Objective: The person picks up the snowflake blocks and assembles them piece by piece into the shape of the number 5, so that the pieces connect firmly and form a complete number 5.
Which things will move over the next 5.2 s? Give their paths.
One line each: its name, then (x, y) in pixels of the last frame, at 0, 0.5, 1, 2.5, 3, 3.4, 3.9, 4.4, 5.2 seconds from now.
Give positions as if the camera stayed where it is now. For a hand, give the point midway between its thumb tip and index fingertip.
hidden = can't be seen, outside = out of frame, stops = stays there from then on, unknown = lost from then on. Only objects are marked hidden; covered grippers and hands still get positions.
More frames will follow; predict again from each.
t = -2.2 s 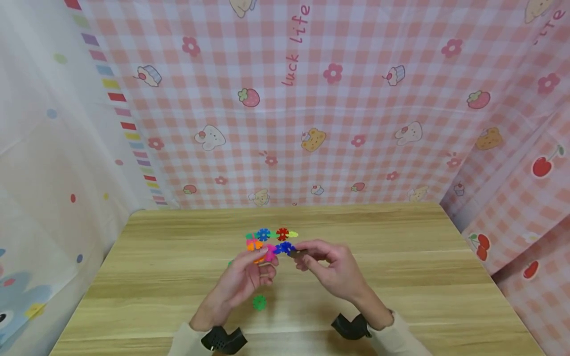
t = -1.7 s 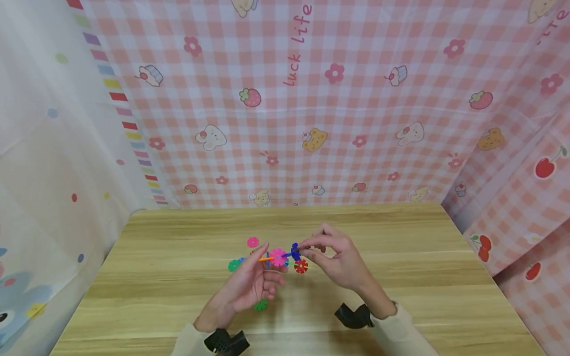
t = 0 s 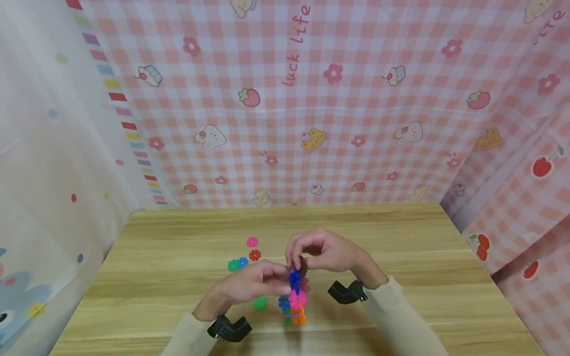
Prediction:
multicolored snowflake block assembly: (298, 308) (300, 310) (267, 268) (255, 260) (271, 275) (278, 280) (282, 289) (284, 296) (287, 297)
light green snowflake block: (259, 304) (259, 304) (259, 304) (281, 251) (285, 234) (284, 231) (286, 232) (287, 238) (289, 240)
left hand: (296, 279) (299, 277) (263, 243) (242, 224) (264, 234) (270, 238) (279, 245) (283, 251) (284, 253)
right hand: (298, 263) (287, 255) (293, 250) (279, 251) (282, 232) (284, 230) (286, 229) (286, 232) (289, 236)

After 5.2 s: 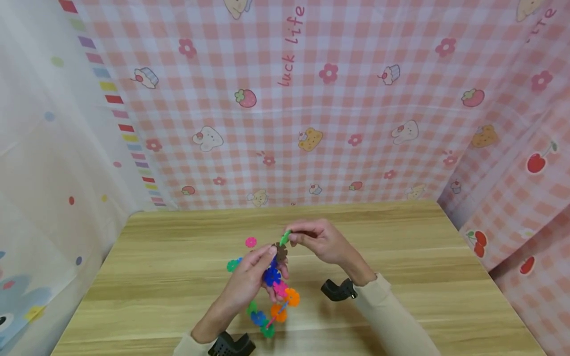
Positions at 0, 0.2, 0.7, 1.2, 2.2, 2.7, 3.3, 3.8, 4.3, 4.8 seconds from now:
multicolored snowflake block assembly: (285, 296) (284, 294) (282, 284) (283, 292) (284, 299) (267, 271) (270, 271) (249, 260) (247, 262) (240, 260)
light green snowflake block: (285, 238) (292, 230) (284, 235) (285, 235) (280, 242) (251, 225) (249, 225) (225, 218) (224, 219) (214, 217)
left hand: (282, 252) (279, 250) (274, 243) (279, 250) (280, 253) (256, 233) (255, 233) (232, 227) (231, 228) (223, 226)
right hand: (286, 235) (290, 231) (287, 233) (287, 232) (278, 236) (276, 231) (273, 237) (262, 264) (259, 249) (255, 253)

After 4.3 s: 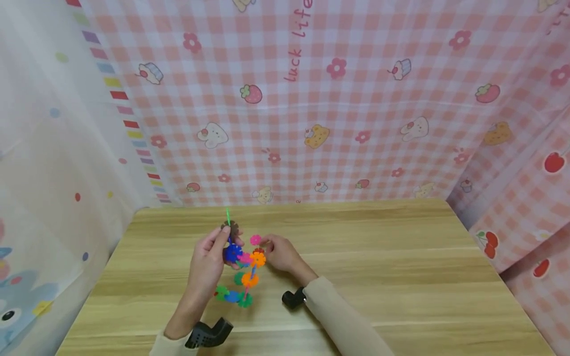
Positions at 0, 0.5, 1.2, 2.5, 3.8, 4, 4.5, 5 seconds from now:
multicolored snowflake block assembly: (252, 261) (245, 259) (257, 279) (263, 290) (265, 292) (266, 293) (266, 302) (261, 305)
light green snowflake block: (229, 218) (219, 215) (249, 227) (270, 239) (271, 240) (273, 240) (277, 251) (312, 218)
red snowflake block: (259, 250) (262, 252) (276, 223) (277, 230) (292, 223) (299, 231) (307, 243) (310, 243)
left hand: (236, 226) (228, 224) (253, 229) (273, 238) (274, 239) (274, 240) (275, 256) (269, 258)
right hand: (264, 247) (259, 251) (276, 220) (275, 223) (292, 218) (299, 224) (280, 246) (309, 220)

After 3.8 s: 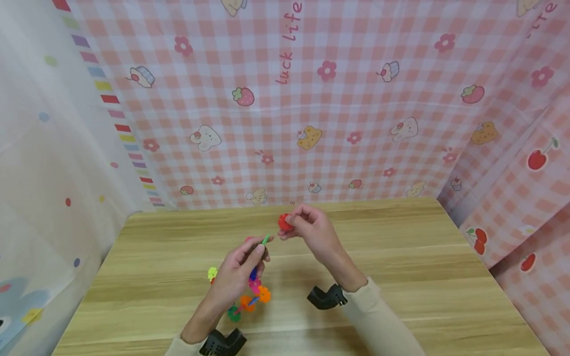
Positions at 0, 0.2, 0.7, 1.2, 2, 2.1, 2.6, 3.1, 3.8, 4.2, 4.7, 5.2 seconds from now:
multicolored snowflake block assembly: (259, 293) (261, 293) (261, 302) (255, 306) (266, 295) (266, 295) (266, 298) (266, 295) (266, 284) (269, 285) (271, 286) (272, 291)
light green snowflake block: (265, 241) (267, 241) (271, 251) (305, 218) (277, 247) (277, 248) (275, 254) (275, 250) (267, 240) (269, 242) (274, 240) (278, 244)
red snowflake block: (285, 222) (292, 231) (300, 242) (303, 243) (309, 243) (310, 244) (308, 253) (307, 251) (312, 248) (300, 241) (295, 234) (290, 240)
left hand: (268, 240) (268, 240) (269, 257) (264, 259) (269, 248) (269, 248) (268, 251) (267, 247) (263, 240) (265, 241) (272, 236) (276, 239)
right hand: (286, 219) (292, 224) (274, 247) (302, 219) (281, 245) (281, 246) (279, 252) (280, 247) (308, 235) (296, 235) (288, 231) (287, 236)

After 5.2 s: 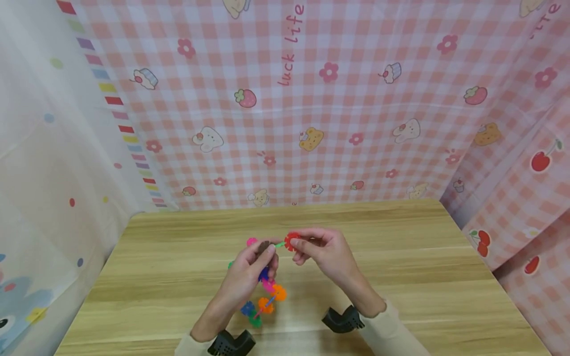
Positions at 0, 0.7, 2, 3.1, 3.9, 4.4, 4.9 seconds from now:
multicolored snowflake block assembly: (273, 292) (271, 298) (240, 282) (235, 280) (248, 287) (252, 293) (257, 293)
light green snowflake block: (280, 245) (281, 251) (236, 238) hidden hidden (254, 248) (255, 246)
red snowflake block: (292, 241) (290, 247) (247, 233) (239, 230) (253, 236) (263, 243) (264, 241)
pink snowflake block: (251, 241) (251, 241) (251, 241) (255, 244) (277, 233) (277, 238) (280, 243)
left hand: (277, 240) (281, 245) (244, 232) (236, 231) (252, 234) (257, 237) (259, 237)
right hand: (289, 237) (286, 239) (262, 235) (255, 246) (273, 230) (277, 236) (280, 243)

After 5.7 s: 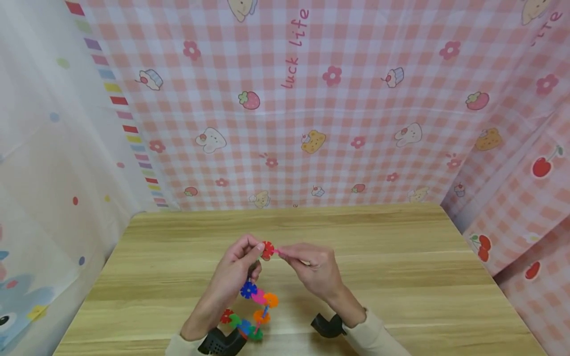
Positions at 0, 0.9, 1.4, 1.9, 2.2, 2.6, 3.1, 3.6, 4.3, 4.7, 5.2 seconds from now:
multicolored snowflake block assembly: (264, 300) (263, 299) (245, 287) (239, 287) (239, 287) (242, 288) (247, 289) (255, 287) (256, 295) stops
red snowflake block: (267, 250) (265, 249) (238, 239) (233, 239) (233, 239) (236, 240) (243, 242) (242, 239) (250, 242) (252, 244) (255, 249)
pink snowflake block: (278, 251) (272, 251) (249, 238) (242, 238) (243, 239) (246, 240) (255, 242) (256, 239) (263, 246) (266, 249) (269, 254)
light blue snowflake block: (243, 264) (243, 264) (243, 264) (243, 264) (245, 263) (248, 263) (261, 254) (272, 242) (279, 245) (279, 249) (281, 255)
left hand: (262, 245) (262, 243) (236, 231) (230, 231) (230, 231) (233, 232) (242, 234) (252, 236) (261, 240) (263, 242) (266, 245)
right hand: (279, 250) (274, 249) (259, 248) (244, 256) (243, 261) (248, 262) (259, 247) (274, 235) (283, 240) (281, 245) (278, 249)

